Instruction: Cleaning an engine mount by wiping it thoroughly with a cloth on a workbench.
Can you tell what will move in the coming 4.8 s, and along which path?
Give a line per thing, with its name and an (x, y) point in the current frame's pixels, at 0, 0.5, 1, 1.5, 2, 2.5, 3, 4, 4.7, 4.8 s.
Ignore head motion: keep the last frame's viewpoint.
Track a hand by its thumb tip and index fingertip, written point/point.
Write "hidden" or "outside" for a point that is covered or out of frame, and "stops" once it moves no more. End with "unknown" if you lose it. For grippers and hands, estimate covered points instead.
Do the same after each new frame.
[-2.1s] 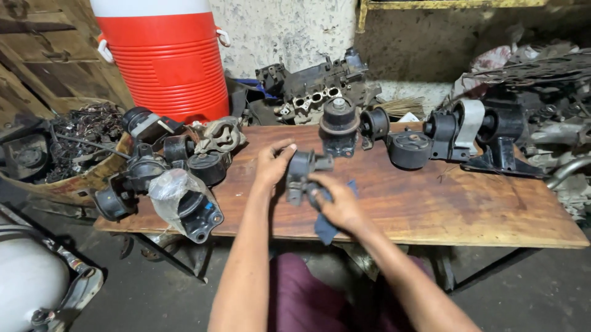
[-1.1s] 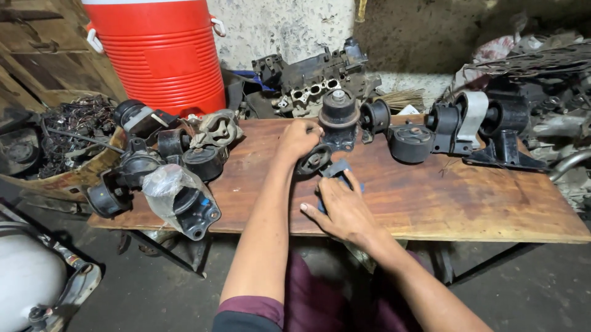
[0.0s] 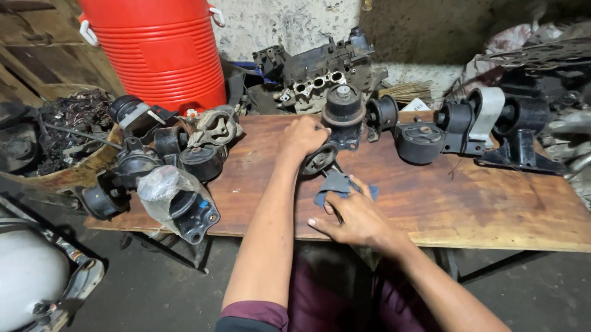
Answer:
black engine mount with metal bracket arms: (319, 160) (322, 161) (323, 159) (326, 161) (328, 159) stops
blue-grey wiping cloth: (336, 187) (351, 179) (345, 177) (350, 188) (380, 174) (353, 169) (386, 190) (361, 182) (344, 179) (344, 180)
right hand: (311, 223)/(332, 214) (304, 215)/(316, 189) (306, 197)/(319, 179) (325, 204)/(342, 191) (377, 170)/(383, 171) (344, 174)/(358, 156) (341, 166)/(351, 156) (353, 165)/(363, 162) (325, 196)/(337, 173) (325, 193)/(337, 173)

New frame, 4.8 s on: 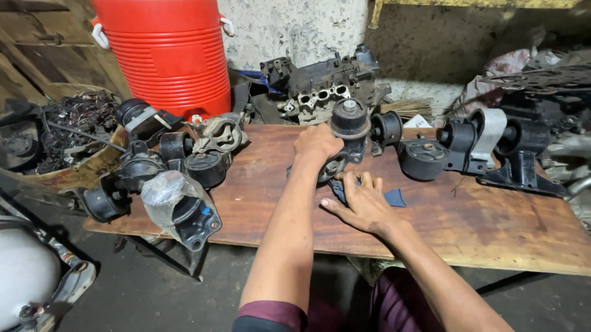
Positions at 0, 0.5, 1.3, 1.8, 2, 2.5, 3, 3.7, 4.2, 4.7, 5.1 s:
black engine mount with metal bracket arms: (332, 168) (331, 168) (331, 166) (332, 166) (331, 168) (319, 179) (320, 180) (326, 170) stops
blue-grey wiping cloth: (345, 190) (352, 203) (346, 187) (358, 199) (359, 202) (352, 224) (355, 218) (360, 146) (392, 184) (347, 189) (342, 189)
left hand: (337, 142)/(327, 137) (336, 142)/(328, 137) (336, 140)/(326, 139) (337, 142)/(327, 138) (336, 141)/(325, 138) (315, 147)/(309, 150) (316, 160)/(304, 160) (352, 154)/(336, 148) (346, 152)/(316, 145) (348, 150)/(329, 147) (347, 150)/(330, 149)
right hand: (326, 203)/(339, 183) (329, 215)/(346, 197) (321, 201)/(337, 191) (332, 210)/(347, 204) (336, 210)/(351, 207) (344, 211)/(347, 205) (312, 216)/(333, 189) (351, 163)/(354, 124) (397, 169)/(399, 167) (330, 216)/(328, 195) (329, 212)/(332, 203)

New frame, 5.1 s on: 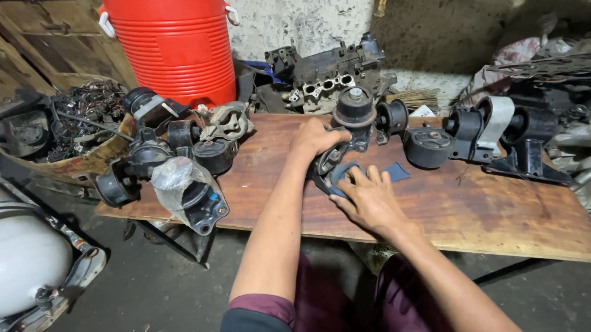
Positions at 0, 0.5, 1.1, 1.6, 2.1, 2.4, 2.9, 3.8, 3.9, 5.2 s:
blue-grey wiping cloth: (349, 176) (344, 178) (338, 180) (344, 175) (344, 177) (337, 176) (336, 179) (334, 176) (332, 176) (346, 176)
right hand: (336, 199)/(340, 190) (338, 216)/(343, 197) (314, 214)/(319, 188) (314, 209)/(313, 182) (313, 211)/(327, 184) (309, 213)/(309, 193) (313, 223)/(316, 214) (305, 211)/(312, 201) (309, 212)/(314, 201) (323, 208)/(325, 183)

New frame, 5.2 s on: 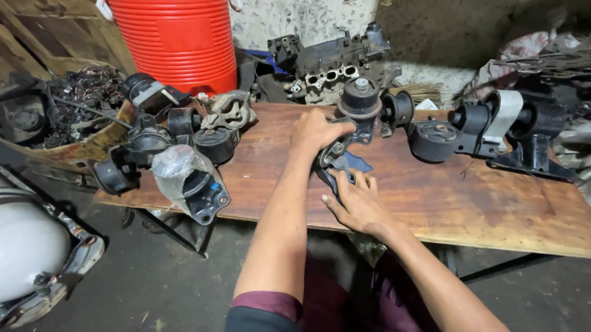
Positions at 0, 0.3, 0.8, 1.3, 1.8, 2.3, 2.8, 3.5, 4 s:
blue-grey wiping cloth: (350, 168) (354, 178) (339, 165) (337, 157) (335, 163) (338, 166) (352, 165) (350, 146) (344, 153)
left hand: (359, 128)/(338, 125) (358, 128)/(339, 128) (356, 126)/(336, 126) (356, 125)/(338, 125) (353, 125)/(336, 124) (353, 126)/(338, 125) (353, 125)/(337, 123) (347, 113)/(337, 123) (350, 110)/(337, 124)
right hand: (326, 200)/(329, 175) (346, 210)/(346, 193) (330, 175)/(335, 157) (335, 180)/(327, 166) (332, 163)/(340, 150) (335, 176)/(339, 164) (353, 183)/(350, 160) (336, 152)/(337, 144) (343, 142)/(347, 138)

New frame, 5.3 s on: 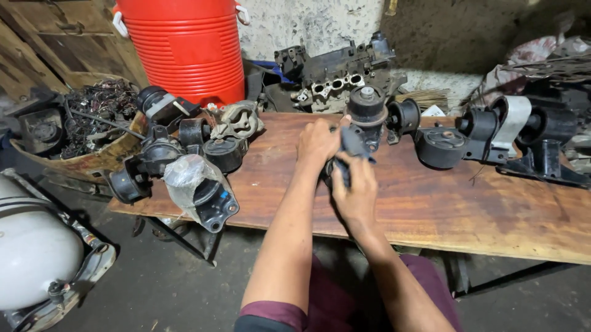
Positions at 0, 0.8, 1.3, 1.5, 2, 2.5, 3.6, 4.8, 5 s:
blue-grey wiping cloth: (352, 152) (365, 159) (357, 168) (355, 174) (350, 179) (347, 180) (358, 158) (351, 176) (353, 186)
right hand: (338, 169)/(338, 157) (372, 157)/(371, 163) (353, 167)/(355, 159) (349, 174)/(350, 159) (349, 179)/(348, 172) (345, 169)/(345, 162) (360, 179)/(348, 159) (344, 178)/(342, 152) (343, 178)/(343, 151)

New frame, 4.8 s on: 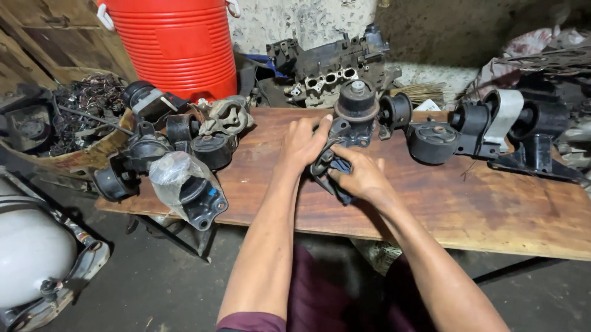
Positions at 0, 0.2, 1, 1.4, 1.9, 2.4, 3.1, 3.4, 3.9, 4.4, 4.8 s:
black engine mount with metal bracket arms: (325, 158) (327, 158) (323, 159) (321, 157) (322, 154) (325, 151) (322, 151) (323, 157) (321, 152) (332, 148) (350, 156)
blue-grey wiping cloth: (340, 172) (342, 182) (342, 183) (336, 187) (339, 203) (317, 201) (312, 200) (331, 206) (322, 189) (355, 180) (371, 157)
left hand: (331, 119)/(329, 135) (327, 116)/(329, 133) (327, 117)/(329, 135) (318, 116)/(320, 130) (318, 114)/(319, 128) (319, 114)/(318, 127) (311, 115)/(315, 127) (318, 115)/(318, 127) (303, 110)/(303, 128) (296, 123)/(304, 142) (352, 130)/(346, 130)
right hand: (333, 174)/(331, 147) (332, 174)/(332, 146) (331, 180)/(329, 147) (325, 177)/(325, 145) (324, 197)/(320, 161) (306, 190)/(313, 159) (304, 182)/(309, 162) (336, 186)/(336, 172) (312, 177)/(329, 159) (328, 166)/(344, 130) (352, 169)/(350, 126)

